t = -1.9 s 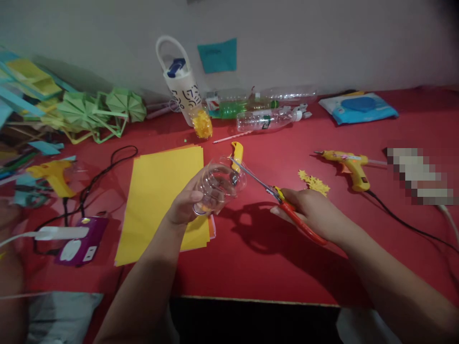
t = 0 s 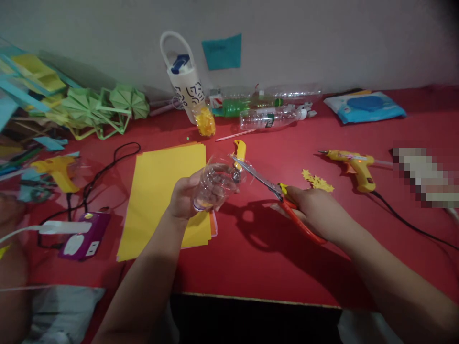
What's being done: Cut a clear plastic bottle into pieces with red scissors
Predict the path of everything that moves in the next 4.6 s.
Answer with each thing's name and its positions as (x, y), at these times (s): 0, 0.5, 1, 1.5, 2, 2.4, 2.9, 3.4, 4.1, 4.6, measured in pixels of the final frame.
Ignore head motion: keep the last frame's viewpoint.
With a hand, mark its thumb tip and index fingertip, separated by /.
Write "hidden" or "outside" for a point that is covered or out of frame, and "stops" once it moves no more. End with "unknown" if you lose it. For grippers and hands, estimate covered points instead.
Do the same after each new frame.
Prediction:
clear plastic bottle top section: (215, 184) (215, 185) (213, 188) (213, 191) (213, 179) (221, 172) (219, 167) (227, 174) (219, 162) (226, 167)
red and yellow handled scissors: (281, 195) (280, 194) (282, 194) (281, 195) (289, 186) (284, 186) (287, 188) stops
left hand: (199, 178)/(235, 165) (199, 176)/(229, 175) (197, 174)/(233, 178) (198, 174)/(231, 179) (196, 165)/(231, 167) (208, 166)/(234, 164) (232, 189)/(214, 149) (234, 190)/(222, 153) (232, 187)/(217, 154) (232, 185)/(224, 165)
right hand: (270, 197)/(295, 206) (267, 197)/(291, 208) (269, 197)/(292, 207) (270, 199)/(291, 207) (274, 191)/(293, 205) (268, 193)/(291, 204) (269, 195)/(295, 199) (272, 190)/(287, 200) (269, 193)/(293, 204) (270, 194)/(293, 203)

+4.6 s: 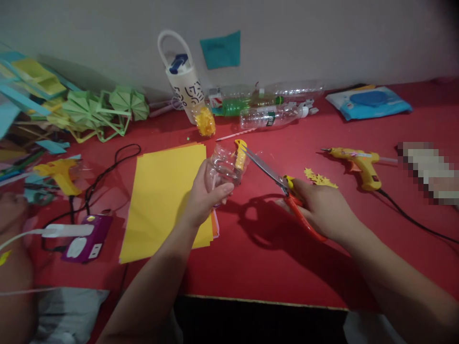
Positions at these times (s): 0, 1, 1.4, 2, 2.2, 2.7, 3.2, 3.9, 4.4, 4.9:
clear plastic bottle top section: (226, 167) (227, 175) (225, 175) (226, 179) (222, 180) (225, 183) (226, 191) (225, 200) (219, 199) (222, 180)
left hand: (233, 185)/(224, 166) (240, 198)/(222, 155) (239, 199)/(220, 155) (234, 209)/(227, 159) (230, 208)/(226, 160) (221, 212)/(232, 167) (215, 215)/(237, 176) (197, 220)/(241, 195) (190, 211)/(233, 191) (204, 191)/(228, 167)

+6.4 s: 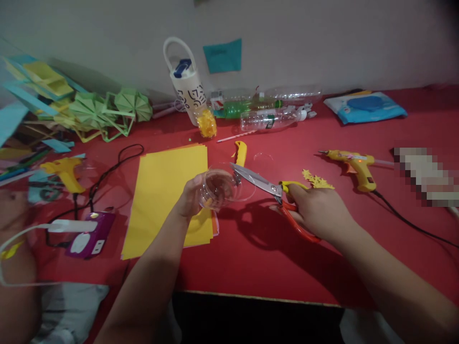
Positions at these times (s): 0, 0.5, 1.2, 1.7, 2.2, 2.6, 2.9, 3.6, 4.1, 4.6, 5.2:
clear plastic bottle top section: (218, 188) (223, 197) (220, 180) (223, 171) (221, 167) (225, 171) (222, 173) (223, 173) (224, 173) (227, 177) (224, 178)
red and yellow handled scissors: (280, 194) (280, 194) (281, 189) (281, 187) (282, 190) (280, 188) (281, 188) (280, 188) (281, 187) (284, 185) (285, 185)
left hand: (201, 174)/(230, 181) (210, 176)/(235, 196) (199, 159)/(237, 173) (206, 166)/(230, 160) (236, 183)/(211, 163) (238, 184)/(214, 163) (238, 184)/(213, 163) (238, 184)/(213, 163) (238, 184)/(214, 164) (240, 190)/(220, 166) (239, 196)/(220, 167)
right hand: (271, 199)/(289, 203) (274, 201)/(290, 201) (266, 192)/(292, 205) (270, 189)/(282, 209) (265, 195)/(289, 202) (267, 193)/(285, 196) (268, 194)/(286, 197) (268, 192)/(285, 197) (271, 191)/(287, 197) (276, 190)/(291, 194) (282, 190)/(294, 195)

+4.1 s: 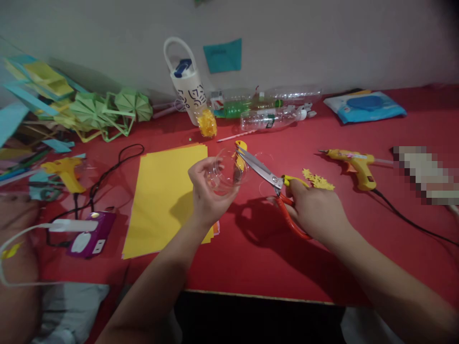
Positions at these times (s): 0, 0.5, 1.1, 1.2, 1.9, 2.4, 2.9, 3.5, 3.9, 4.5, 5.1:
clear plastic bottle top section: (224, 172) (227, 176) (225, 177) (225, 179) (223, 183) (225, 187) (221, 188) (222, 196) (217, 188) (217, 170) (223, 175)
left hand: (239, 183)/(215, 163) (241, 189)/(221, 164) (239, 195)/(221, 166) (240, 197)/(224, 169) (233, 208)/(226, 176) (229, 212)/(233, 181) (219, 215)/(232, 184) (210, 223)/(233, 189) (203, 204)/(228, 178) (199, 166)/(227, 168) (211, 178)/(228, 166)
right hand: (272, 190)/(287, 196) (277, 188)/(292, 193) (283, 189)/(294, 194) (283, 190)/(294, 194) (282, 194)/(293, 194) (282, 196)/(292, 194) (280, 197)/(292, 195) (275, 198)/(291, 198) (274, 193)/(292, 200) (273, 187)/(298, 197) (273, 191)/(291, 200)

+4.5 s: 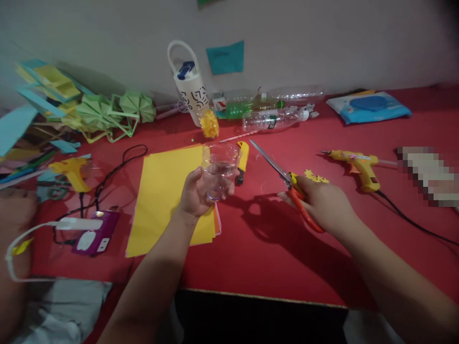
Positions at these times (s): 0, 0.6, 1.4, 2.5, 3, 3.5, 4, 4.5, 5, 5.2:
clear plastic bottle top section: (219, 170) (225, 176) (230, 175) (227, 177) (222, 179) (224, 186) (217, 184) (218, 167) (222, 167) (222, 166)
left hand: (202, 167)/(229, 168) (213, 178)/(230, 167) (218, 183)/(231, 168) (213, 184)/(232, 170) (209, 182)/(233, 174) (208, 184)/(236, 180) (200, 171)/(232, 173) (205, 154)/(224, 158) (207, 159)/(222, 155) (213, 164)/(219, 153)
right hand: (275, 187)/(300, 197) (275, 191)/(293, 201) (275, 191)/(292, 198) (277, 193)/(293, 199) (279, 193)/(293, 199) (281, 196)/(294, 200) (276, 192)/(293, 198) (271, 188)/(292, 200) (269, 190)/(293, 200) (266, 194)/(293, 200)

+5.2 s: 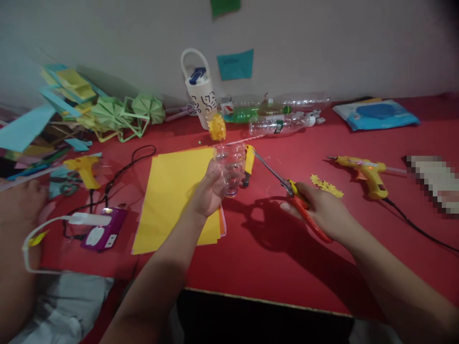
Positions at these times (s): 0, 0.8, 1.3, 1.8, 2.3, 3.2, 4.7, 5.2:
clear plastic bottle top section: (230, 168) (232, 167) (242, 175) (242, 177) (230, 173) (234, 177) (256, 182) (244, 177)
red and yellow handled scissors: (291, 190) (290, 190) (289, 190) (290, 190) (298, 187) (299, 187) (283, 168) (271, 180)
left hand: (222, 165)/(227, 155) (241, 182)/(224, 155) (249, 190)/(238, 159) (248, 191)/(239, 159) (241, 188)/(231, 157) (233, 173)/(232, 166) (252, 194)/(251, 163) (242, 172)/(242, 169)
right hand: (273, 197)/(299, 203) (277, 192)/(292, 201) (281, 190)/(294, 199) (281, 195)/(296, 200) (282, 188)/(303, 203) (284, 193)/(297, 205) (268, 185)/(275, 180) (258, 189)/(269, 187)

